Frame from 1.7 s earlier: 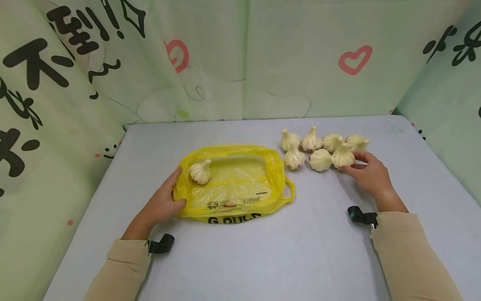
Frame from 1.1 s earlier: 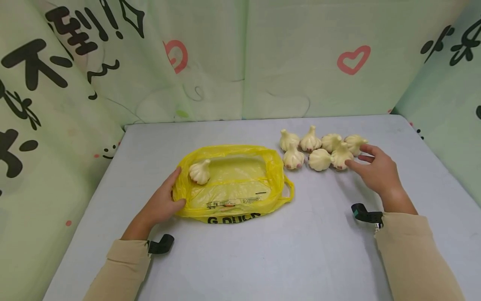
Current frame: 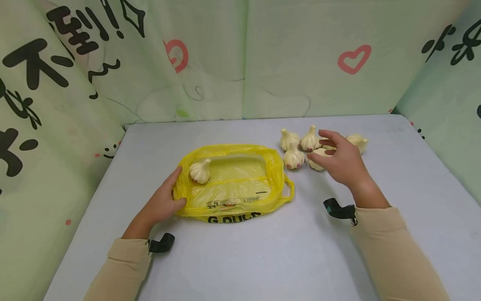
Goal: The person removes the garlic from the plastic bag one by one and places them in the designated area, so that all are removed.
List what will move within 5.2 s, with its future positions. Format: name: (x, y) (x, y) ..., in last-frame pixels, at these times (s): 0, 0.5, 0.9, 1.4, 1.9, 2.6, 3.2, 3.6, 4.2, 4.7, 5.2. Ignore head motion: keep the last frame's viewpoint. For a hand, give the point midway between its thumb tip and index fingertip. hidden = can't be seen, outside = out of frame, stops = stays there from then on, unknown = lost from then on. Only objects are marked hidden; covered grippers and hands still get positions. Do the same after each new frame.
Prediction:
white garlic bulb: (200, 171) (200, 171) (200, 171) (200, 171) (201, 172) (198, 175) (198, 175) (201, 173) (211, 166) (232, 156) (265, 144)
right hand: (318, 143) (283, 148) (253, 157) (231, 164) (216, 170) (207, 173) (204, 172) (208, 172) (218, 166) (239, 156) (272, 146)

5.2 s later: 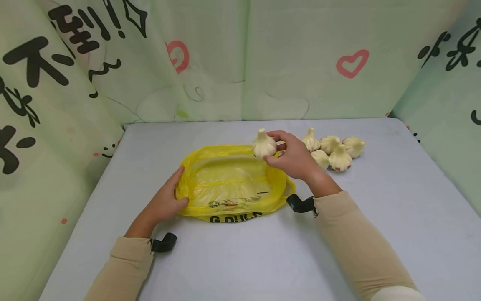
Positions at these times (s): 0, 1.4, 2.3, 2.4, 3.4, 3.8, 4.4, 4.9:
white garlic bulb: (264, 145) (365, 145) (371, 156) (370, 156) (364, 162) stops
right hand: (271, 147) (370, 145) (378, 157) (377, 158) stops

